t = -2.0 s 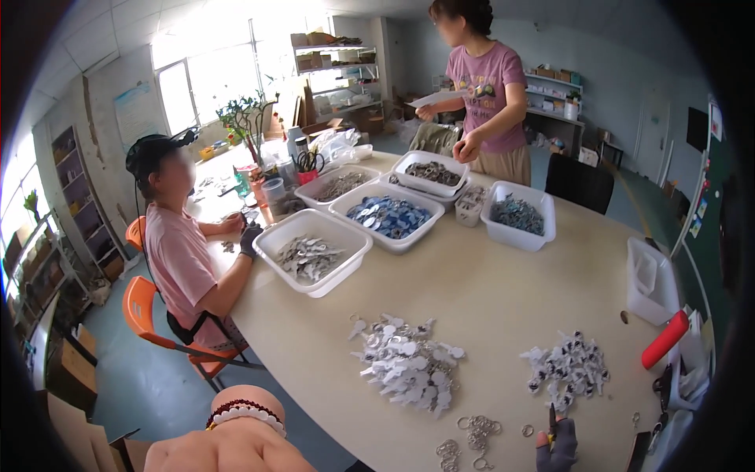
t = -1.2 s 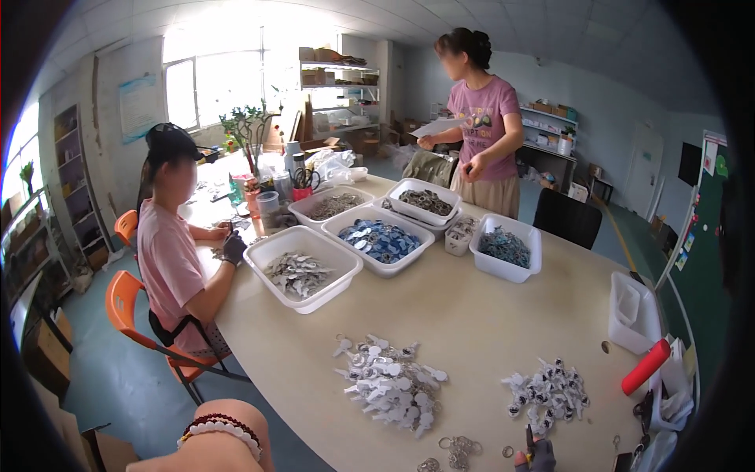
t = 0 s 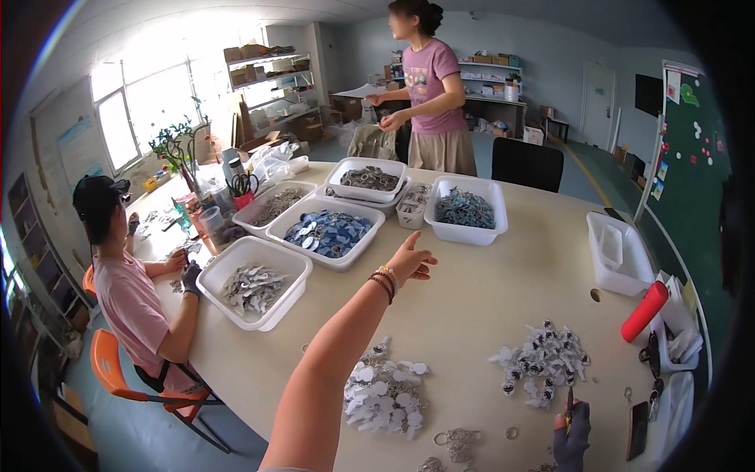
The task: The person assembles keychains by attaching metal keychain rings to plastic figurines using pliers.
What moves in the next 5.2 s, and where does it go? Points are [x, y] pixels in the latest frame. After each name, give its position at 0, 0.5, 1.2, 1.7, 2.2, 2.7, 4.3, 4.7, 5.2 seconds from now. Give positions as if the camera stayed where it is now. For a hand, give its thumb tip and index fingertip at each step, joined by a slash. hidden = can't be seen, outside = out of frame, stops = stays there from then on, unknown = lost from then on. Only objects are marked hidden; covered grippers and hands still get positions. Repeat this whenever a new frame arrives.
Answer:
yellow-handled pliers: [570, 407] [573, 412] [583, 414] [556, 430] [553, 423] [563, 418] [493, 459] outside outside
white plastic figurine: hidden hidden hidden hidden hidden [528, 410] [448, 413] [448, 414] [453, 419]
left hand: [431, 255]/[418, 235] [436, 409]/[443, 379] [429, 412]/[446, 396] [510, 410]/[520, 394] [535, 398]/[539, 381] [529, 417]/[532, 409] [452, 415]/[457, 416] [453, 414]/[458, 418] [458, 420]/[461, 420]
right hand: [558, 416]/[568, 412] [563, 423]/[574, 408] [577, 415]/[584, 417] [557, 438]/[562, 434] [553, 433]/[560, 427] [550, 426]/[550, 422] [491, 463]/[497, 455] outside outside

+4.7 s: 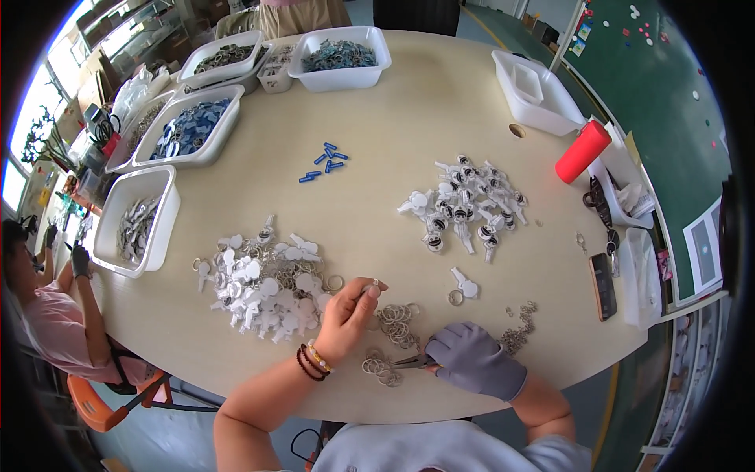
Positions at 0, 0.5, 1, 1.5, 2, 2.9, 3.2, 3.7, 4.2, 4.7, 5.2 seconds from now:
yellow-handled pliers: [422, 360] [409, 372] [406, 376] [447, 329] [358, 156] [340, 144] [340, 141] [341, 146] [408, 155] [452, 284] [453, 305]
white plastic figurine: [369, 290] [377, 296] [377, 297] [382, 296] [393, 295] [384, 299] [382, 297] [378, 296] [387, 291] [375, 289] [378, 290]
left hand: [374, 290]/[383, 292] [383, 296]/[388, 294] [384, 300]/[389, 298] [386, 297]/[391, 296] [394, 300]/[400, 300] [387, 297]/[397, 302] [387, 297]/[396, 301] [382, 298]/[392, 299] stops
right hand: [434, 367]/[434, 354] [422, 374]/[418, 360] [426, 375]/[419, 364] [447, 340]/[449, 326] [360, 170]/[364, 161] [338, 155]/[344, 149] [338, 155]/[343, 151] [338, 158]/[344, 156] [401, 173]/[405, 173] [452, 300]/[459, 288] [465, 315]/[469, 304]

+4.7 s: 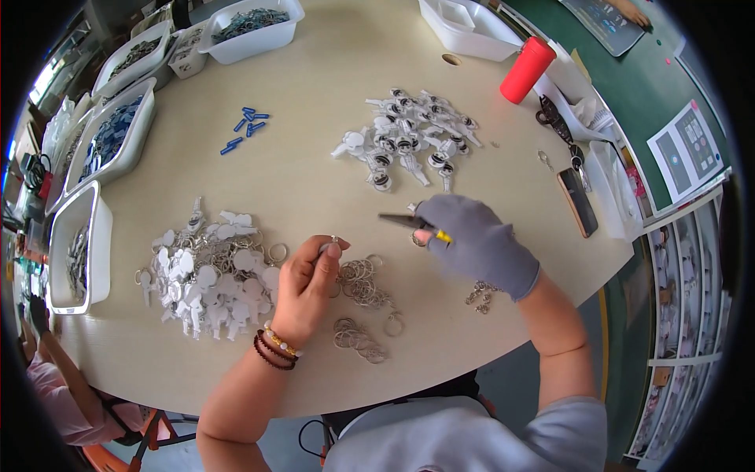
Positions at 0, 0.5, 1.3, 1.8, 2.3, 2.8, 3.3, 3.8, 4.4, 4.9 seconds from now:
yellow-handled pliers: [415, 222] [422, 247] [451, 230] [449, 236] [417, 270] [404, 267] [429, 237] [382, 287] [382, 284] [384, 279]
white plastic figurine: [327, 248] [331, 248] hidden hidden hidden [374, 296] [347, 295] [341, 296] hidden hidden
metal key ring with chain: [418, 238] [415, 247] [409, 261] [409, 268] hidden hidden hidden hidden hidden hidden
left hand: [336, 246]/[346, 252] [339, 249]/[347, 254] [377, 298]/[378, 285] [380, 300]/[379, 289] [371, 297]/[375, 281] [375, 299]/[376, 280] [348, 291]/[358, 267] [338, 291]/[345, 265] [333, 288]/[340, 258] [324, 284]/[333, 255]
right hand: [420, 241]/[425, 225] [439, 256]/[440, 243] [422, 260]/[421, 261] [423, 268]/[422, 269] [407, 290]/[410, 268] [387, 283]/[398, 272] [428, 284]/[395, 240] [396, 304]/[390, 259] [397, 303]/[392, 262] [407, 294]/[406, 255]

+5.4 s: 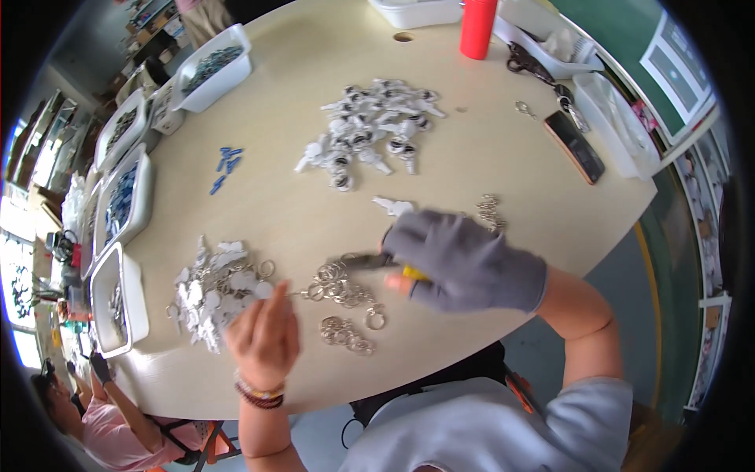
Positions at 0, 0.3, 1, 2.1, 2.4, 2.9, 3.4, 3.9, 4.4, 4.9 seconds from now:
yellow-handled pliers: [377, 261] [465, 191] [457, 208] [426, 252] [423, 258] [421, 264] [382, 265] [381, 333] [416, 210] [409, 221]
white plastic figurine: [395, 206] [395, 206] [406, 205] [402, 283] [400, 286] [399, 296] [327, 261] [312, 265] [353, 284] hidden
metal key ring with chain: [375, 319] [375, 319] [375, 319] [375, 319] [375, 319] [375, 319] [375, 319] [379, 291] [384, 254] [379, 264]
left hand: [278, 305]/[275, 281] [209, 316]/[195, 287] [387, 224]/[397, 205] [406, 299]/[404, 291] [405, 302]/[403, 301] [403, 310]/[401, 307] [333, 272]/[333, 251] [321, 266]/[327, 250] [359, 291]/[359, 279] [365, 296]/[363, 283]
right hand: [402, 272]/[402, 244] [473, 206]/[474, 194] [464, 221]/[471, 203] [425, 287]/[432, 275] [422, 292]/[430, 281] [420, 295]/[428, 285] [379, 298]/[381, 285] [409, 316]/[397, 302] [399, 251]/[395, 248] [396, 261]/[389, 257]

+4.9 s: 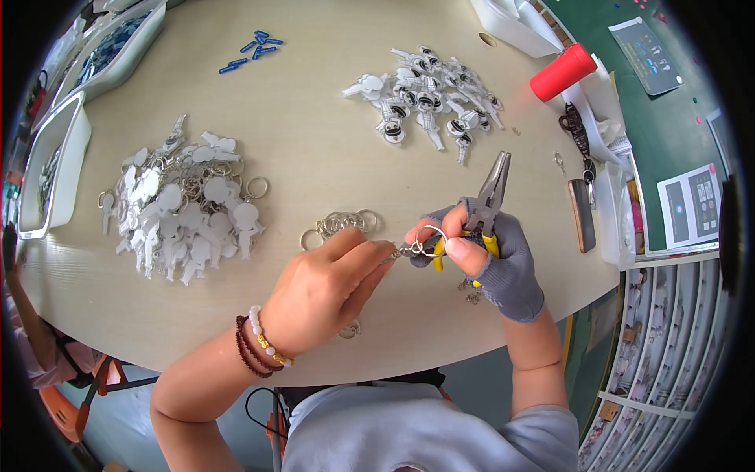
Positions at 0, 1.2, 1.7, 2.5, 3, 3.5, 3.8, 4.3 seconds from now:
yellow-handled pliers: [485, 210] [446, 209] [398, 255] [373, 243] [472, 192] [519, 209] [535, 193] [502, 212]
left hand: [381, 269]/[386, 254] [363, 265]/[383, 239] [340, 252]/[361, 226] [322, 243]/[338, 226] [155, 215]/[154, 184] [274, 163]/[269, 116] [362, 141]/[364, 97] [404, 126]/[396, 90]
right hand: [449, 245]/[442, 238] [427, 235]/[418, 227] [404, 272]/[414, 226] [380, 264]/[396, 251] [477, 217]/[488, 196] [513, 219]/[520, 205] [530, 201]/[538, 198] [505, 224]/[514, 212]

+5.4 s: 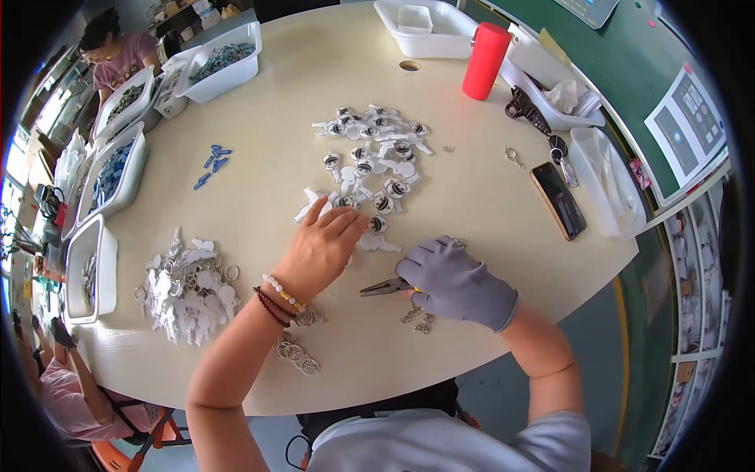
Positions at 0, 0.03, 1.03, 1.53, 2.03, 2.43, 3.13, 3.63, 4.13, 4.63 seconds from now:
yellow-handled pliers: [394, 286] [394, 287] [393, 267] [383, 268] [349, 281] [334, 287] [360, 264] [357, 268] [364, 278] [346, 295]
white plastic figurine: hidden hidden [328, 249] [312, 291] [321, 315] [286, 298] [295, 298] hidden hidden hidden
left hand: [349, 242]/[366, 220] [349, 241]/[365, 220] [331, 263]/[331, 242] [310, 295]/[315, 288] [320, 325]/[325, 314] [292, 304]/[293, 290] [301, 303]/[301, 293] [318, 320]/[318, 310] [315, 320]/[314, 307] [310, 321]/[312, 301]
right hand: [410, 292]/[411, 277] [411, 291]/[412, 278] [404, 280]/[403, 264] [385, 282]/[395, 268] [340, 311]/[348, 306] [319, 307]/[332, 299] [344, 294]/[346, 290] [342, 297]/[342, 292] [349, 306]/[349, 298] [330, 307]/[331, 292]

